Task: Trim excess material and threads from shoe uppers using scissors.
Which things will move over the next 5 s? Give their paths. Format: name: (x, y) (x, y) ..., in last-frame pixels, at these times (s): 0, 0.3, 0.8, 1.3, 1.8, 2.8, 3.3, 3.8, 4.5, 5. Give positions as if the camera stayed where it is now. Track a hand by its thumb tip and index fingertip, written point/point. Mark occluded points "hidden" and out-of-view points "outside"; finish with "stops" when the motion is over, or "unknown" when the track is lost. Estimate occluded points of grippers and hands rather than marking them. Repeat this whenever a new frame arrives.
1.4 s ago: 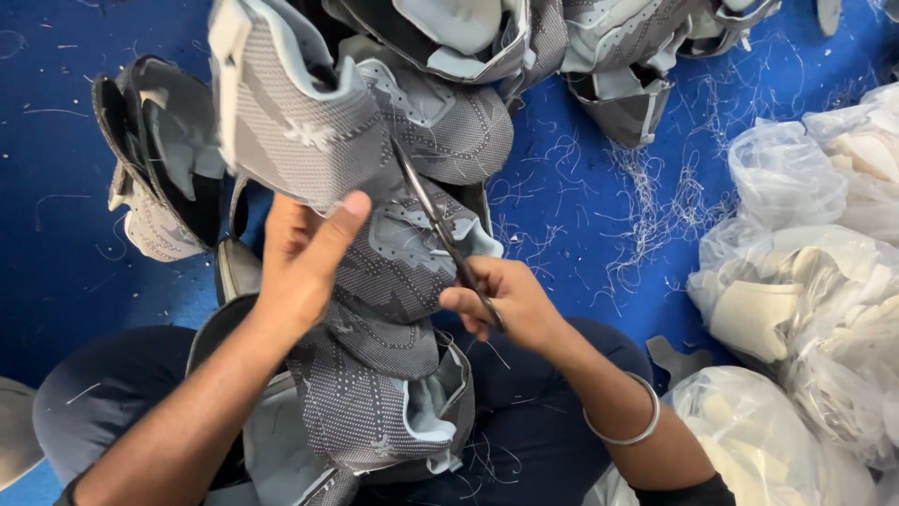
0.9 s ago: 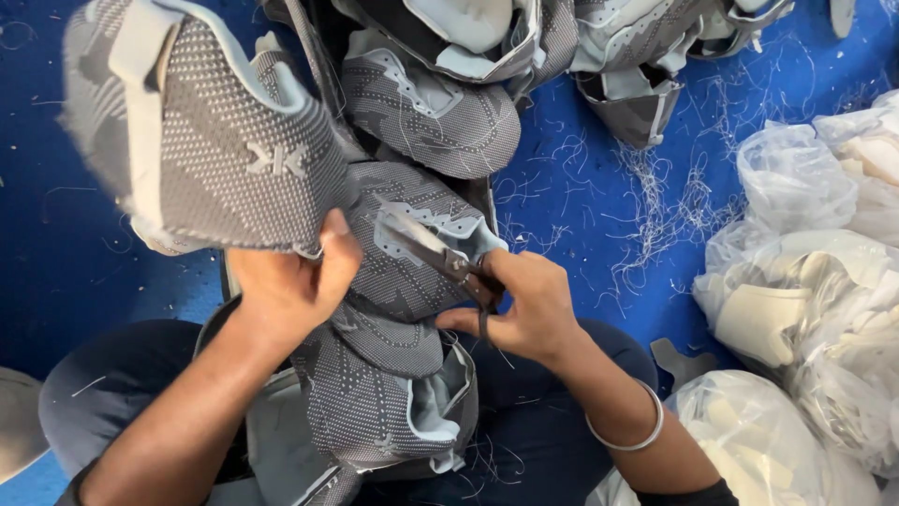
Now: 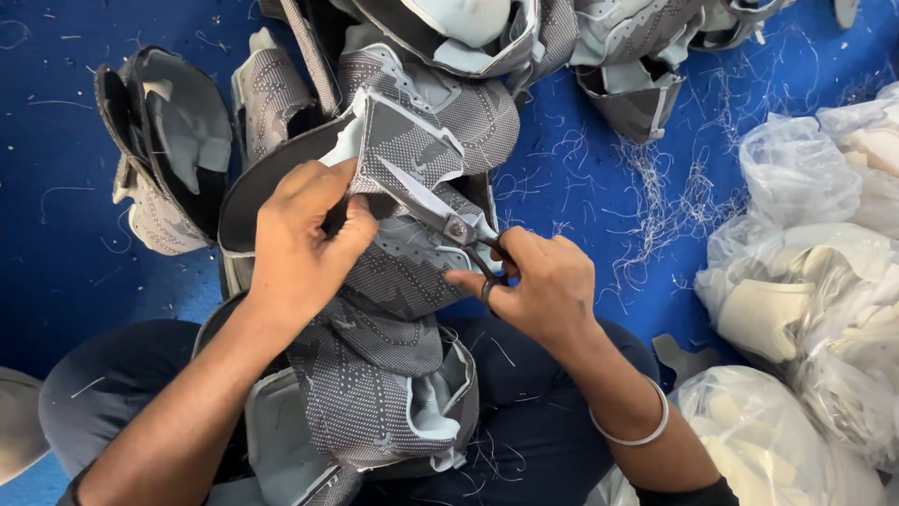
grey knit shoe upper: (358, 169) (362, 165) (361, 161) (359, 163) (353, 159) (352, 162) (406, 150) (453, 170) (407, 171) (398, 198)
metal scissors with dark handles: (457, 229) (454, 232) (463, 236) (459, 232) (462, 236) (457, 237) (564, 176) (642, 200) (487, 227) (495, 230)
left hand: (361, 206)/(363, 165) (366, 213)/(371, 173) (365, 212)/(370, 171) (364, 210)/(365, 169) (367, 214)/(364, 170) (375, 219)/(374, 176) (396, 254)/(405, 217) (449, 297)/(459, 240) (374, 218)/(361, 155) (378, 245)/(339, 162)
right hand: (449, 282)/(513, 272) (446, 287)/(510, 274) (447, 296)/(517, 278) (449, 285)/(516, 277) (452, 281)/(523, 282) (448, 295)/(515, 284) (517, 257)/(512, 242) (517, 257)/(548, 221) (463, 286)/(498, 266) (485, 260)/(543, 235)

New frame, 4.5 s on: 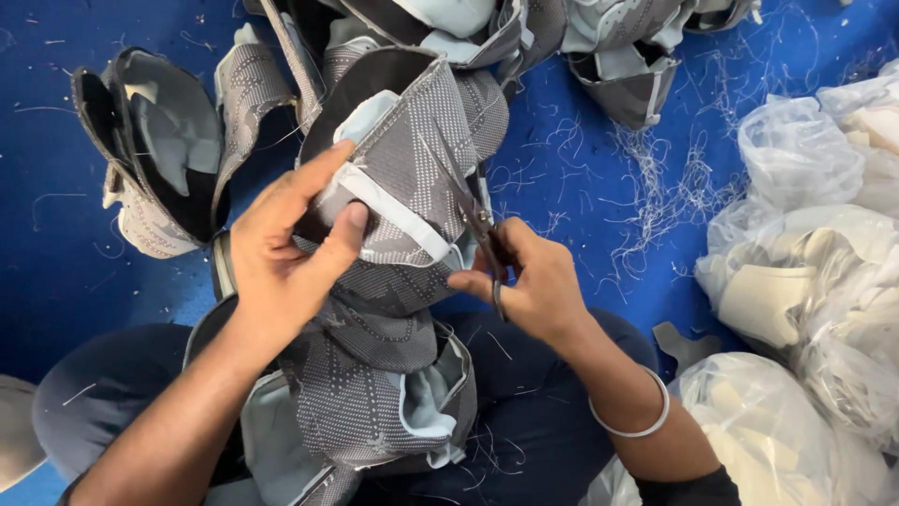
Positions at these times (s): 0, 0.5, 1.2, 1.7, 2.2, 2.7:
grey knit shoe upper: (391, 166) (382, 195) (389, 196) (389, 196) (392, 193) (465, 148)
metal scissors with dark handles: (478, 221) (485, 224) (505, 223) (484, 229) (497, 220) (606, 175)
left hand: (360, 216)/(343, 151) (364, 243)/(319, 159) (378, 247)/(323, 137) (372, 237)/(299, 116) (382, 244)/(316, 119) (433, 273)/(434, 237)
right hand: (454, 281)/(490, 261) (476, 254)/(534, 227) (490, 250)/(551, 254) (472, 257)/(538, 242) (487, 254)/(549, 266) (503, 244)/(503, 196)

